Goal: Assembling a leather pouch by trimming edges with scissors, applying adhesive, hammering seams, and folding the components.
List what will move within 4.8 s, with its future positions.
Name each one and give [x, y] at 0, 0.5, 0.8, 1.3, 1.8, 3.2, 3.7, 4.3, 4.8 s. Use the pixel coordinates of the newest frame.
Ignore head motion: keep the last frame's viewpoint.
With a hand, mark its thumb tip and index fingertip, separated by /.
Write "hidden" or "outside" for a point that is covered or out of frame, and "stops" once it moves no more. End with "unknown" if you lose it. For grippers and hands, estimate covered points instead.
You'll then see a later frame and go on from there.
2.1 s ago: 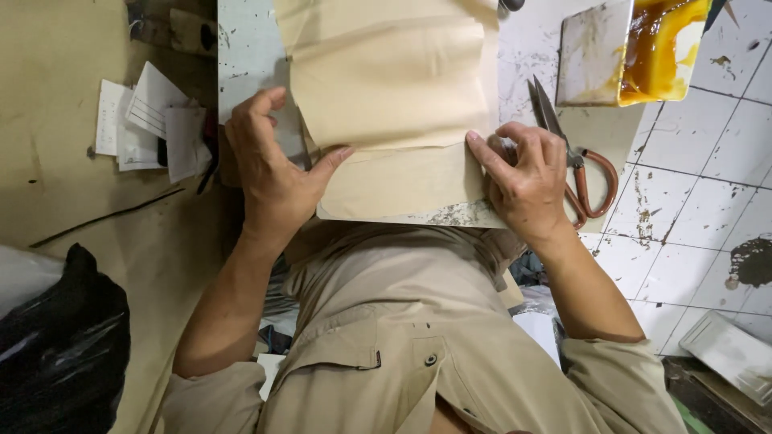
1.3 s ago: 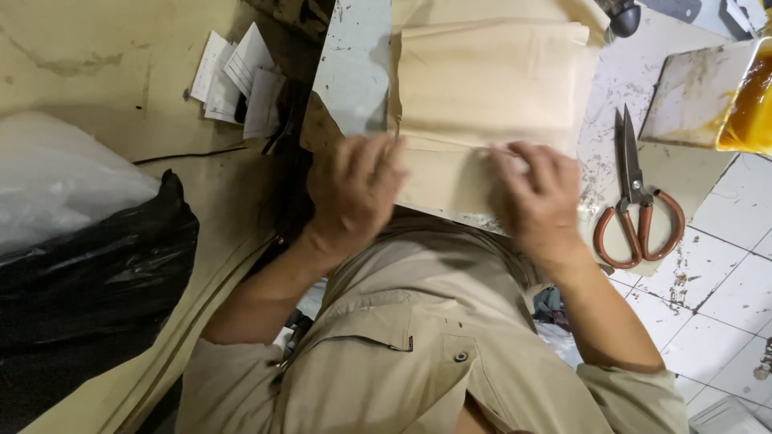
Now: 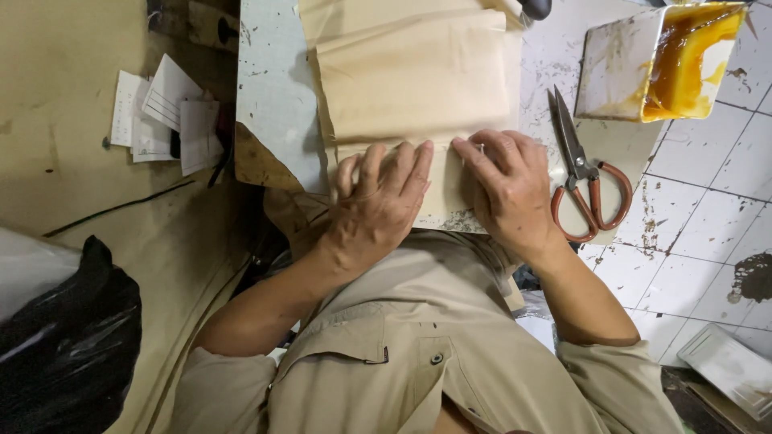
left hand: [424, 181]/[428, 147] [436, 187]/[439, 150] [433, 187]/[435, 150] [471, 179]/[475, 143] [458, 185]/[458, 148] [356, 183]/[353, 156] [354, 188]/[348, 159] [331, 53]/outside [321, 53]/outside
right hand: [473, 164]/[454, 145] [464, 166]/[452, 147] [507, 163]/[490, 148] [507, 162]/[489, 148] [516, 161]/[495, 146] [398, 172]/[378, 158] [504, 166]/[487, 150] [496, 44]/[498, 10] [519, 42]/[533, 14]

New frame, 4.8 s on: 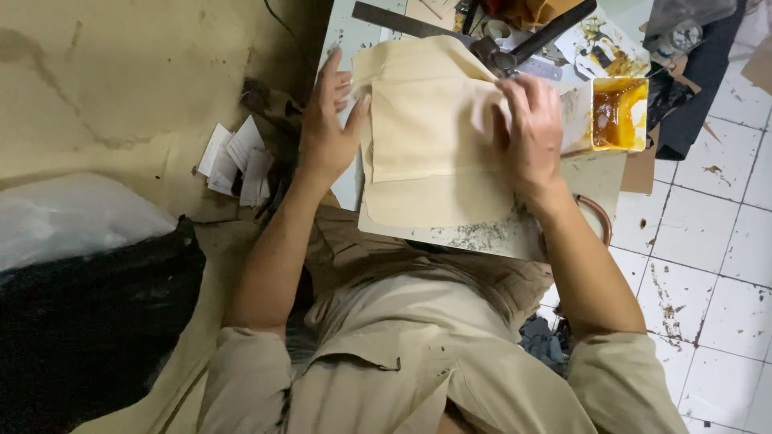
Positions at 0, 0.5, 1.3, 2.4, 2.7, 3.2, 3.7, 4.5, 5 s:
beige leather pouch panel with zipper: [432, 133] [429, 136] [413, 187] [421, 159] [421, 158] [420, 174] [484, 227] [539, 280] [572, 282]
left hand: [366, 101]/[334, 55] [399, 217]/[403, 210] [357, 183]/[355, 154] [427, 271]/[417, 204] [424, 273]/[413, 205] [413, 262]/[406, 209] [452, 186]/[458, 164] [581, 267]/[577, 270] [603, 261]/[557, 273]
right hand: [495, 99]/[503, 82] [442, 238]/[445, 198] [469, 133]/[484, 159] [493, 138]/[499, 113] [489, 119]/[503, 116] [473, 134]/[482, 141] [558, 228]/[567, 224] [610, 300]/[589, 285] [603, 315]/[628, 320]

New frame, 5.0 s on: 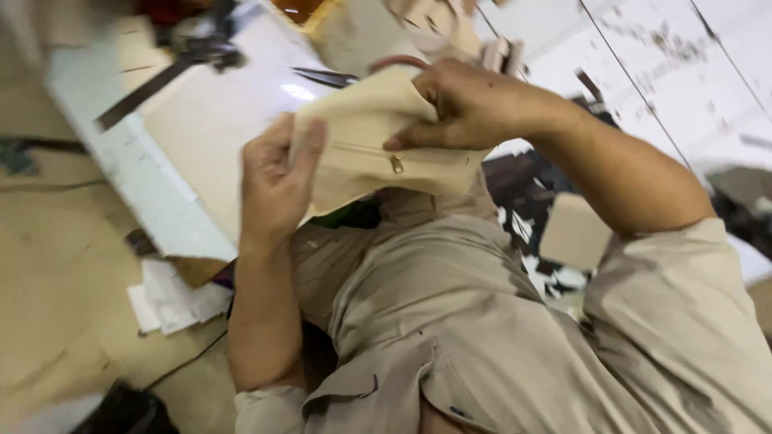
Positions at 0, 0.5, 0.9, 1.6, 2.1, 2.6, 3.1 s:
beige leather pouch panel with zipper: [380, 145] [577, 97] [630, 79] [584, 52] [537, 49] [498, 48] [515, 70]
left hand: [317, 119]/[301, 165] [382, 136]/[378, 123] [371, 119]/[367, 107] [361, 124]/[362, 112] [372, 115]/[369, 101] [376, 117]/[368, 98] [375, 124]/[365, 110]
right hand: [392, 151]/[423, 130] [643, 60]/[656, 71] [665, 58]/[665, 65] [614, 38]/[620, 49] [541, 41]/[539, 48] [530, 50]/[529, 55] [546, 86]/[541, 86]

